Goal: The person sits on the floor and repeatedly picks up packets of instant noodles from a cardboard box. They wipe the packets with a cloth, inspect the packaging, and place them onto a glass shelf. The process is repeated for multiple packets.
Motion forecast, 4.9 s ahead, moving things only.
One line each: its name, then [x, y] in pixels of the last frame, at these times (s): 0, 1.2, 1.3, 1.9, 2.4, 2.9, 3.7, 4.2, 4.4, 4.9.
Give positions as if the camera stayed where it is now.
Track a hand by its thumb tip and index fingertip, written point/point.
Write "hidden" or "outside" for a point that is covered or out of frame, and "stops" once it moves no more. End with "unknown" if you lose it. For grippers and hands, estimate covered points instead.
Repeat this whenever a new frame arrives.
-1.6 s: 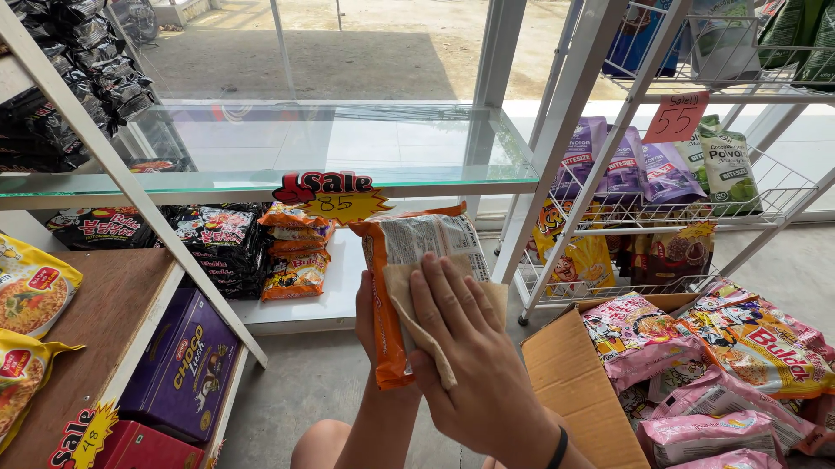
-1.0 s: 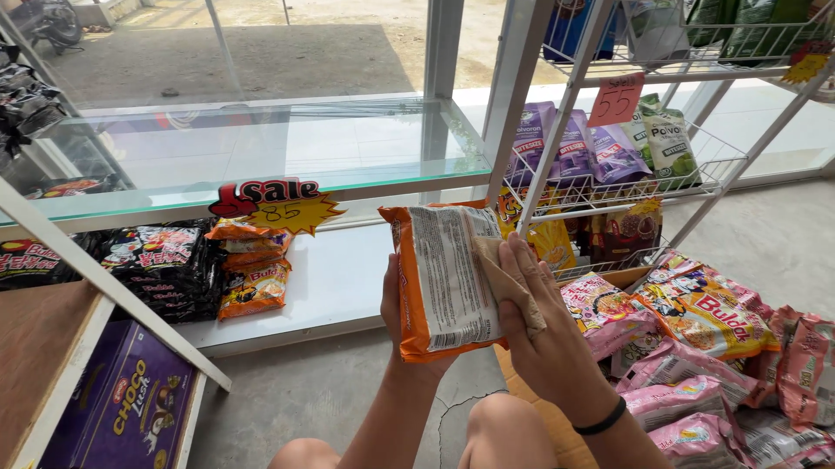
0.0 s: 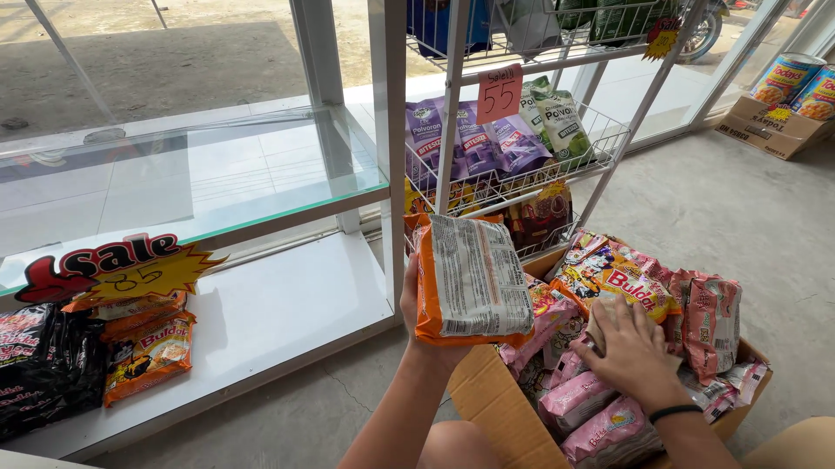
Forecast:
orange Buldak noodle packet: [472, 279] [227, 314] [216, 309] [163, 289] [155, 301] [162, 324] [152, 324] [141, 334] stops
left hand: [415, 257]/[458, 236] [176, 319]/[162, 322] [170, 319]/[154, 324] [99, 298]/[102, 295] [118, 321]/[122, 316] [129, 350]/[127, 349] [134, 358]/[98, 367] [211, 383]/[181, 348] [223, 401]/[204, 358] [217, 405]/[209, 356]
right hand: [575, 343]/[595, 296] [230, 331]/[228, 300] [222, 313]/[222, 282] [206, 288]/[202, 274] [178, 300]/[187, 285] [178, 326]/[190, 309] [169, 341]/[195, 308] [255, 352]/[248, 306] [295, 374]/[285, 328] [316, 360]/[294, 330]

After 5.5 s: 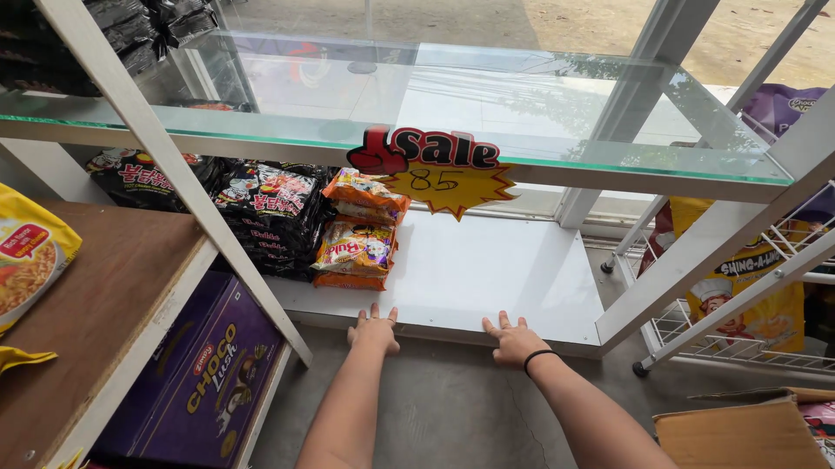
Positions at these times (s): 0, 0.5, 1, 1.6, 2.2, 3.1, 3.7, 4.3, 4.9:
left hand: [384, 349]/[394, 307] [371, 330]/[382, 302] [427, 328]/[423, 293] [558, 315]/[567, 301] outside outside outside outside outside
right hand: [503, 352]/[486, 318] [484, 331]/[479, 308] [552, 296]/[557, 254] [723, 371]/[716, 322] outside outside outside outside outside

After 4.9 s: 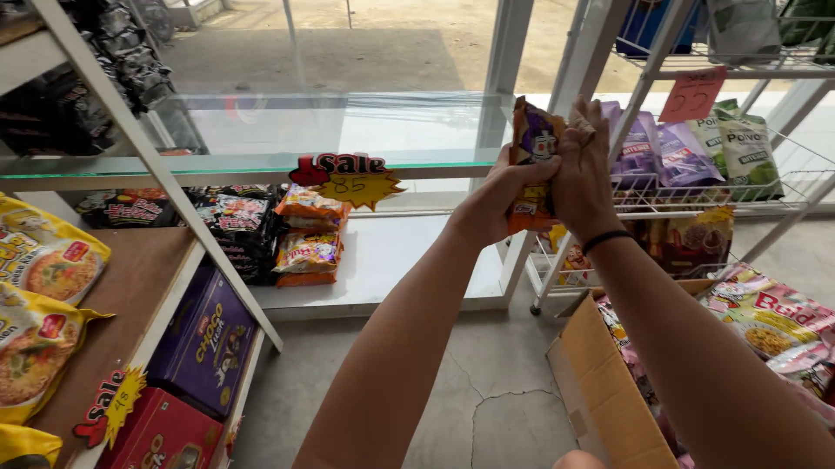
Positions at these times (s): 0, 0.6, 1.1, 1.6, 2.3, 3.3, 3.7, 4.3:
beige wiping cloth: [581, 128] [349, 180] [336, 183] [389, 155] [389, 158] [428, 185] [375, 189] [329, 190]
orange Buldak noodle packet: [535, 163] [316, 197] [355, 176] [354, 187] [353, 198] [384, 189] [360, 186] [371, 182]
left hand: [553, 164]/[536, 153] [326, 173]/[366, 166] [317, 182]/[351, 167] [346, 167]/[389, 167] [337, 174]/[382, 169] [353, 177]/[388, 166] [333, 174]/[372, 161] [324, 175]/[352, 154]
right hand: [578, 130]/[580, 104] [354, 187]/[346, 152] [334, 197]/[326, 163] [390, 168]/[402, 138] [394, 170]/[400, 142] [367, 181]/[371, 144] [381, 208]/[370, 170] [336, 199]/[327, 163]

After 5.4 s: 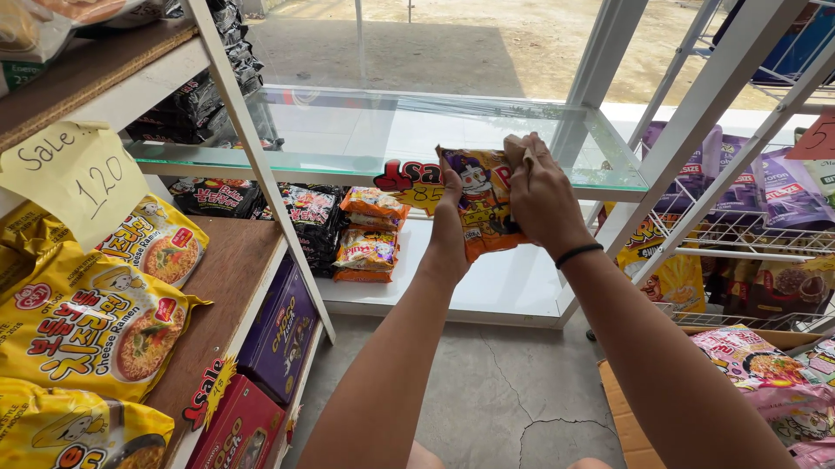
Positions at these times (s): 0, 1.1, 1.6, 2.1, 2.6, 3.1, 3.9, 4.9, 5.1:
beige wiping cloth: [521, 154] [588, 194] [561, 179] [492, 210] [517, 158] [595, 205] [511, 170] [495, 172] [508, 174]
orange Buldak noodle packet: [485, 199] [521, 213] [522, 197] [540, 191] [517, 228] [514, 209] [511, 237] [515, 249] [520, 256]
left hand: [453, 169]/[497, 168] [466, 184]/[506, 190] [476, 175]/[484, 192] [538, 219]/[525, 184] [485, 181]/[519, 171] [467, 176]/[499, 168] [484, 187]/[511, 187] [468, 183]/[524, 191] [472, 184]/[530, 190]
right hand: [518, 164]/[523, 143] [581, 184]/[547, 190] [530, 196]/[544, 177] [498, 234]/[486, 185] [526, 170]/[526, 154] [624, 184]/[597, 187] [495, 164]/[507, 182] [495, 171]/[509, 179] [510, 161]/[504, 172]

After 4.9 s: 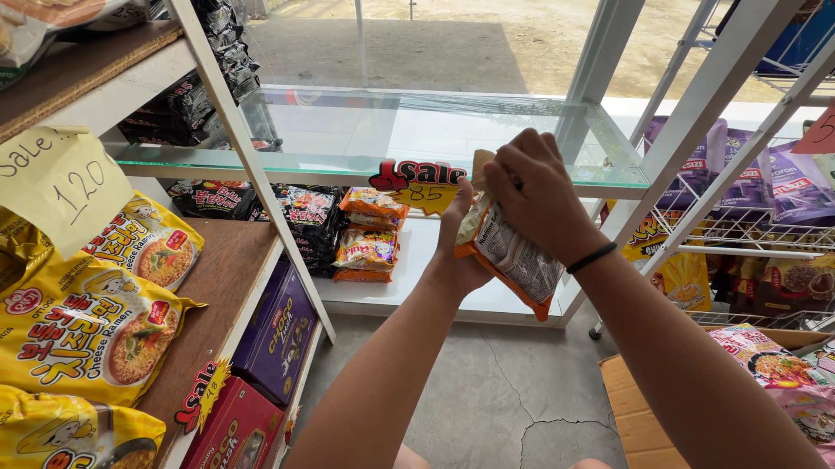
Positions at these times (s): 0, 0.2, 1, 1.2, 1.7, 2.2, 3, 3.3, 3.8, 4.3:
beige wiping cloth: [485, 169] [499, 172] [573, 182] [578, 206] [525, 188] [571, 175] [628, 224] [636, 191] [587, 203] [620, 260]
orange Buldak noodle packet: [509, 248] [514, 254] [536, 235] [542, 200] [538, 180] [533, 206] [539, 209] [542, 226] [504, 215] [504, 208]
left hand: [459, 181]/[517, 188] [464, 182]/[523, 188] [570, 238]/[545, 193] [552, 238]/[543, 185] [532, 230]/[520, 167] [520, 250]/[524, 187] [526, 218]/[528, 195] [500, 213]/[528, 207] [465, 211]/[495, 199] [473, 207]/[507, 177]
right hand: [485, 168]/[499, 176] [500, 158]/[495, 169] [557, 156]/[553, 161] [569, 169]/[565, 151] [523, 227]/[513, 206] [557, 182]/[546, 168] [668, 192]/[652, 201] [678, 152]/[654, 166] [587, 215]/[567, 197] [649, 249]/[629, 234]

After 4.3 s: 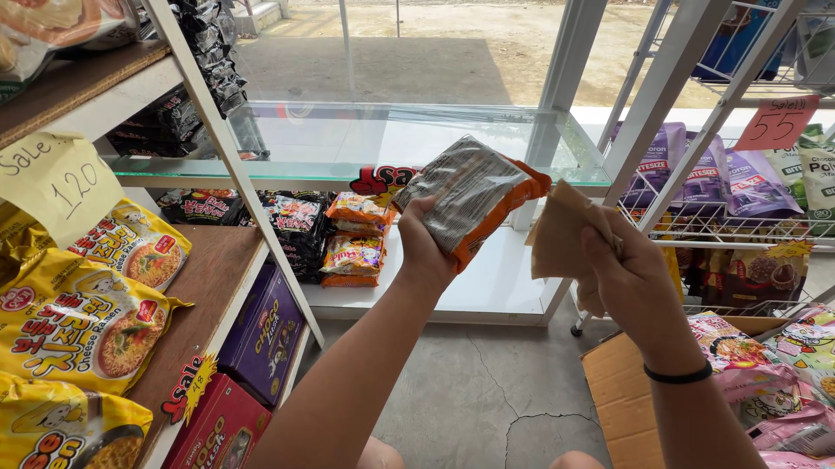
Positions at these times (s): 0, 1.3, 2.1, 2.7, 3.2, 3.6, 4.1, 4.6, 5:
beige wiping cloth: [570, 241] [491, 204] [578, 198] [578, 137] [572, 114] [505, 179] [537, 179] [526, 224] [588, 197]
orange Buldak noodle packet: [470, 198] [458, 184] [488, 193] [533, 182] [534, 165] [502, 174] [522, 195] [516, 206] [546, 247]
left hand: [440, 197]/[472, 171] [429, 192]/[456, 173] [491, 195]/[475, 175] [543, 250]/[521, 172] [535, 227]/[518, 152] [511, 225]/[494, 164] [538, 246]/[520, 182] [522, 246]/[509, 189] [543, 278]/[538, 217]
right hand: [593, 229]/[577, 217] [487, 227]/[491, 201] [590, 203]/[594, 176] [575, 148]/[561, 127] [571, 142]/[566, 105] [507, 198]/[498, 165] [535, 184]/[528, 160] [525, 235]/[502, 207] [591, 202]/[583, 187]

